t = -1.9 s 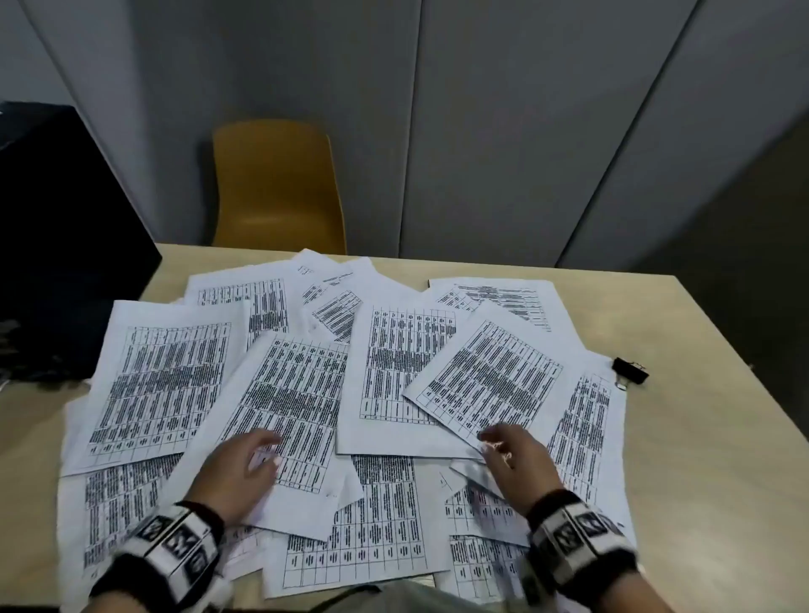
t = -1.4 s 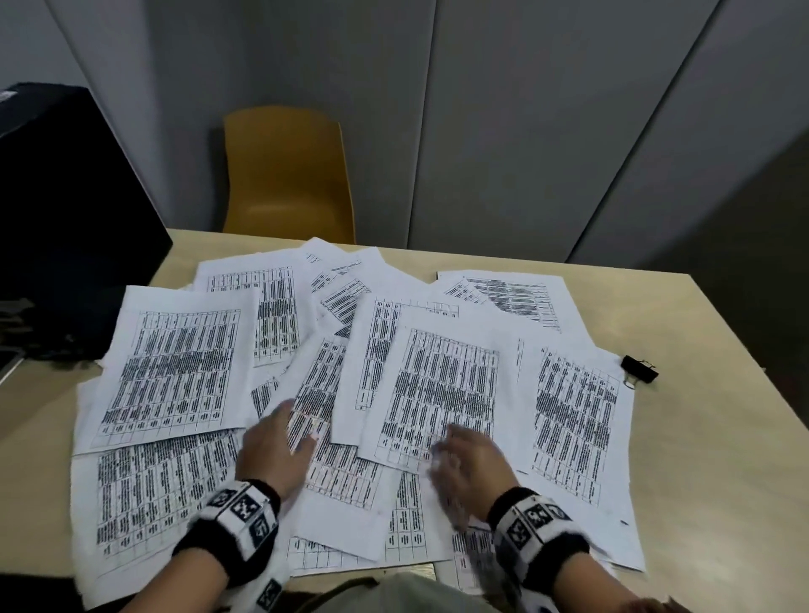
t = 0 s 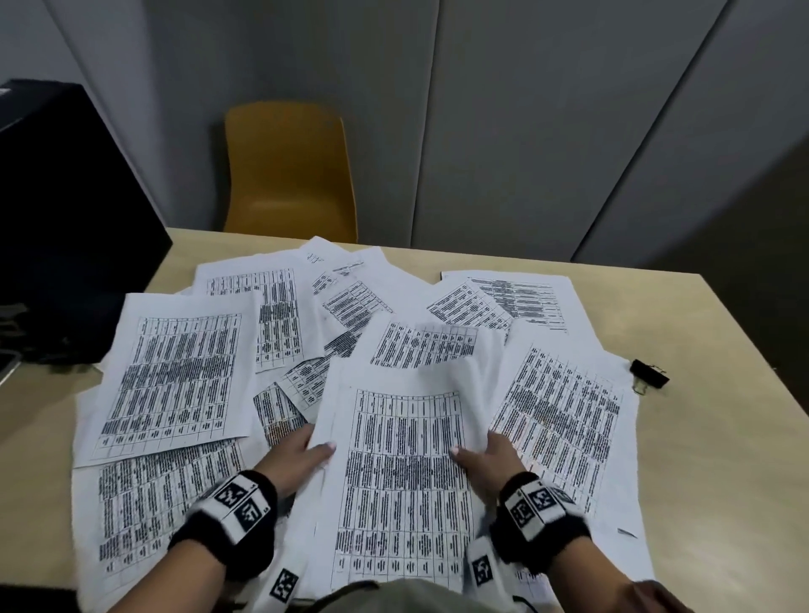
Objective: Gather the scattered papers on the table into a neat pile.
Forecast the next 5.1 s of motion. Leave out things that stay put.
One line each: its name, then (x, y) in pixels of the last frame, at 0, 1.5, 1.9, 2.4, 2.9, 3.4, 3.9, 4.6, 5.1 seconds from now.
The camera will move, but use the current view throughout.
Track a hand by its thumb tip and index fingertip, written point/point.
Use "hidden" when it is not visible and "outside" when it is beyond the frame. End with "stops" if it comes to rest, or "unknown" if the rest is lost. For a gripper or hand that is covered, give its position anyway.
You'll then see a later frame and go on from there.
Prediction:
stack of printed papers: (402, 478) (399, 449) (399, 447) (398, 451) (402, 463) (399, 466) (417, 491) (377, 438) (392, 439)
bunch of printed sheets: (173, 377) (249, 401) (269, 399) (265, 435) (298, 410) (236, 340) (301, 346) hidden hidden
printed paper sheet: hidden hidden hidden (226, 316) (226, 316) (226, 316) (226, 316) (226, 316) (246, 309)
printed paper sheet: (263, 313) (263, 313) (253, 309) (292, 321) (341, 304) (211, 205) (288, 247) (372, 293) (372, 293)
bunch of printed sheets: (149, 506) (177, 477) (167, 476) (159, 450) (167, 450) stops
left hand: (332, 445)/(336, 433) (183, 450)/(116, 444) (202, 470)/(193, 448) (228, 421)/(223, 412) (275, 387)/(275, 384) (157, 325)/(148, 309) (208, 329)/(211, 310) (313, 412)/(307, 399) (288, 367)/(265, 357)
right hand: (448, 447)/(468, 445) (447, 438)/(457, 450) (446, 438)/(456, 450) (448, 437)/(458, 450) (445, 445)/(458, 458) (445, 443)/(455, 449) (445, 442)/(454, 451) (428, 444)/(442, 440) (453, 462)/(459, 464)

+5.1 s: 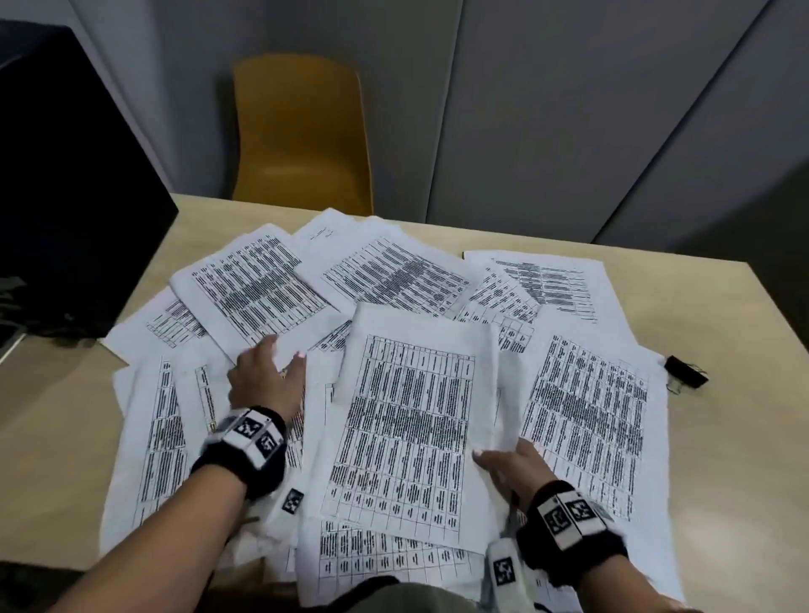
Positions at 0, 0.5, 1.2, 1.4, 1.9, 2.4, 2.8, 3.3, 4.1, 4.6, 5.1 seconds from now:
stack of printed papers: (407, 430) (407, 432) (404, 434) (404, 432) (386, 418) (388, 423) (386, 417) (384, 420) (361, 400) (367, 408) (366, 406)
printed paper sheet: (255, 291) (298, 328) (330, 352) hidden hidden hidden hidden hidden hidden hidden hidden
printed paper sheet: (392, 276) (392, 276) (392, 276) (392, 276) (392, 276) (395, 271) (466, 280) (462, 372) hidden hidden hidden
bunch of printed sheets: (584, 417) (584, 417) (584, 417) (584, 417) (584, 417) (584, 417) (584, 417) (584, 417) (567, 425) (553, 428) (549, 422)
left hand: (299, 351)/(275, 338) (282, 374)/(269, 363) (347, 406)/(335, 398) (349, 415)/(335, 392) (332, 425)/(321, 409) (337, 423)/(326, 421) (334, 424)/(326, 413) (339, 424)/(327, 408) (324, 426)/(315, 418) (326, 436)/(318, 427) (326, 435)/(319, 422)
right hand: (471, 457)/(476, 459) (471, 454)/(474, 449) (471, 460)/(472, 450) (469, 460)/(469, 451) (489, 327)/(504, 314) (461, 292)/(478, 285) (499, 358)/(501, 355) (476, 494)/(475, 489) (544, 456)/(563, 426) (592, 471)/(645, 448) (591, 465)/(643, 436)

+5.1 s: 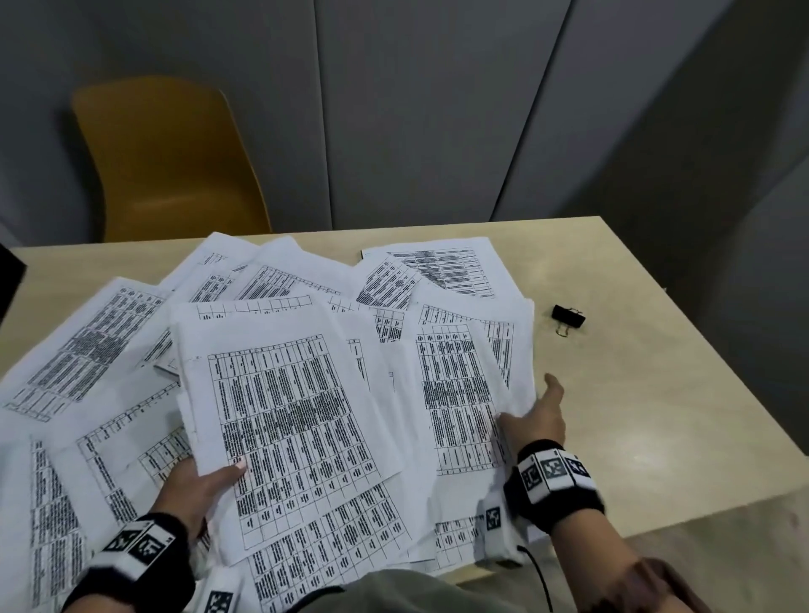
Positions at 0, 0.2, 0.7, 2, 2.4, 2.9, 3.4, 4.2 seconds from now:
bunch of printed sheets: (465, 389) (463, 393) (487, 316) hidden hidden hidden hidden hidden
left hand: (249, 464)/(240, 454) (250, 459)/(241, 447) (252, 458)/(240, 448) (241, 452)/(222, 464) (241, 462)/(237, 454) (243, 455)/(223, 461) (243, 462)/(237, 452) (243, 461)/(238, 450)
right hand: (505, 416)/(542, 379) (485, 430)/(495, 411) (554, 343)/(541, 324) (443, 341)/(466, 335) (419, 335)/(428, 336) (447, 370)/(462, 371) (460, 396)/(470, 397) (458, 420)/(460, 411)

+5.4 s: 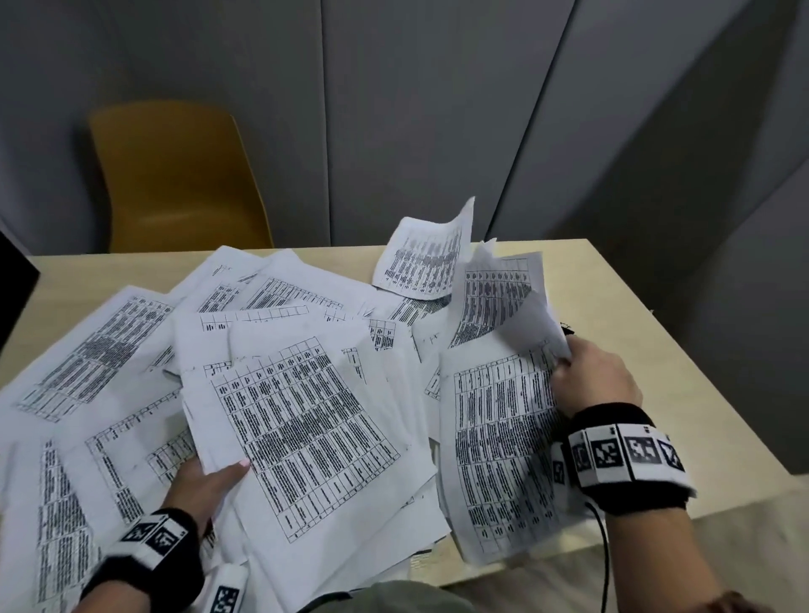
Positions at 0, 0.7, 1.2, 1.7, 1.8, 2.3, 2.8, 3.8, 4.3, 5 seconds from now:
stack of printed papers: (303, 430) (303, 432) (320, 458) (337, 471) (337, 471) (341, 471) (338, 474) (330, 461) stops
bunch of printed sheets: (499, 404) (506, 360) (363, 443) hidden hidden hidden hidden hidden hidden hidden
printed paper sheet: (423, 257) (408, 253) (408, 253) (408, 253) (408, 253) (408, 253) (408, 253) (415, 269) (460, 312) (470, 318)
left hand: (247, 461)/(240, 451) (248, 464)/(243, 457) (234, 447)/(242, 450) (260, 467)/(239, 463) (255, 470)/(239, 464) (265, 478)/(254, 457) (273, 475)/(256, 452) (276, 466)/(254, 450) (266, 476)/(254, 455) (265, 469)/(254, 447)
right hand: (571, 366)/(559, 356) (598, 340)/(591, 329) (425, 412)/(422, 399) (406, 383)/(416, 376) (412, 367)/(418, 367) (428, 370)/(431, 374) (407, 383)/(406, 385) (436, 339)/(452, 325) (470, 370)/(496, 366) (477, 364)/(502, 369)

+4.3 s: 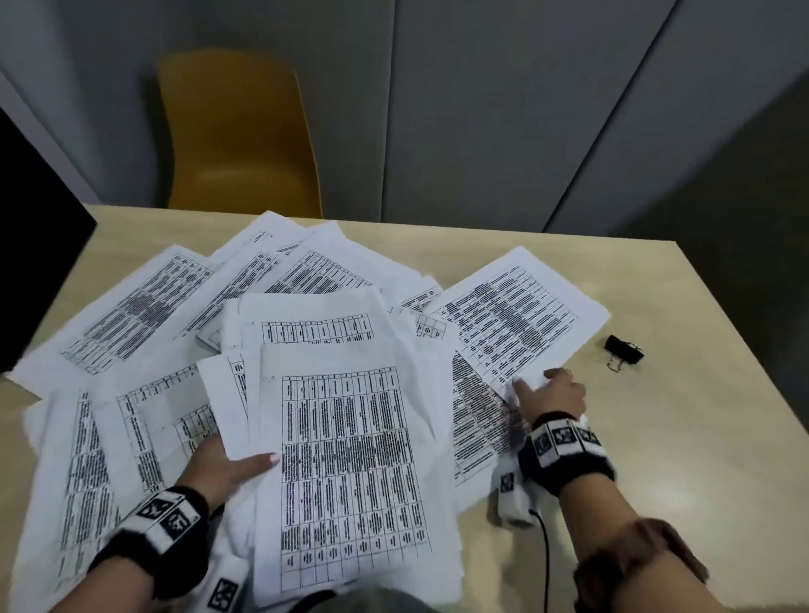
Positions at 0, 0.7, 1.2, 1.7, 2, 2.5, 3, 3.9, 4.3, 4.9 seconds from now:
stack of printed papers: (348, 461) (348, 460) (329, 436) (296, 420) (307, 430) (308, 436) (309, 436) (310, 440) (309, 437) (307, 444)
printed paper sheet: (512, 319) (522, 325) (518, 362) (475, 364) (436, 395) (426, 384) (426, 384) (426, 384) (434, 374) (470, 362)
left hand: (280, 463)/(272, 439) (280, 456)/(273, 431) (259, 448)/(259, 436) (228, 455)/(237, 454) (236, 460)/(239, 460) (234, 461)/(233, 452) (236, 456)/(226, 452) (234, 459)/(234, 449) stops
right hand: (513, 382)/(543, 382) (521, 376)/(550, 385) (509, 416)/(573, 407) (489, 441)/(529, 372) (476, 415)/(523, 387) (485, 397)/(540, 385) (491, 373)/(514, 366) (508, 397)/(515, 403) (448, 435)/(469, 437) (508, 417)/(517, 423)

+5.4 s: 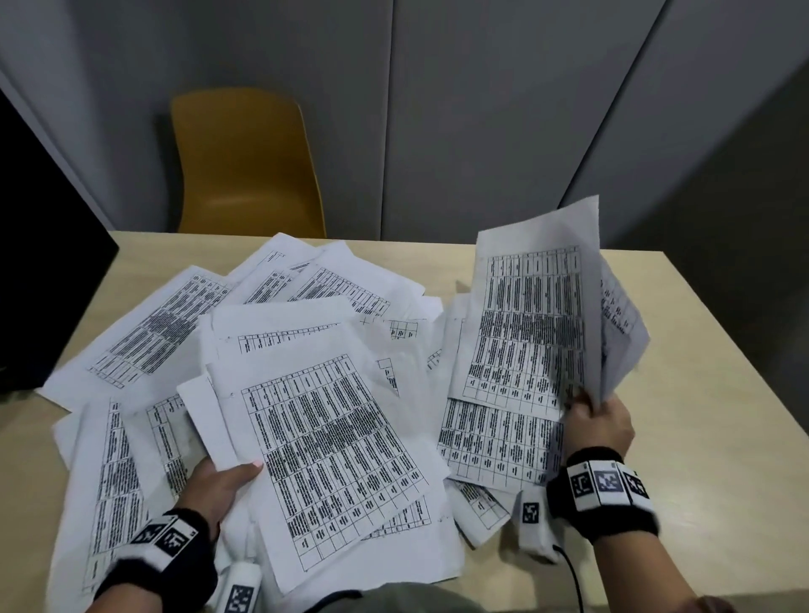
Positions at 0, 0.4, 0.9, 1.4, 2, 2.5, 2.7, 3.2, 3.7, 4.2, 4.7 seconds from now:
stack of printed papers: (329, 449) (327, 453) (324, 461) (363, 425) (354, 412) (401, 429) (415, 414) (414, 421) (417, 423) (413, 424) (410, 425)
printed paper sheet: (531, 322) (597, 246) (403, 367) hidden hidden hidden hidden hidden hidden hidden hidden
bunch of printed sheets: (120, 487) (120, 487) (120, 487) (120, 487) (120, 487) (120, 487) (159, 477) (196, 487) (221, 495) (224, 486) (232, 475)
left hand: (258, 468)/(259, 455) (255, 463)/(256, 454) (257, 431)/(252, 446) (269, 441)/(264, 452) (264, 439)/(263, 413) (285, 434)/(289, 419) (162, 450)/(99, 440) (214, 466)/(137, 447) (240, 485)/(223, 483) (163, 393)/(151, 384) (160, 369)/(176, 392)
right hand: (585, 393)/(586, 391) (606, 331)/(608, 332) (440, 426)/(450, 429) (453, 421)/(453, 426) (426, 414)/(451, 382) (455, 452)/(463, 440) (470, 447)/(475, 440) (464, 452)/(469, 446) stops

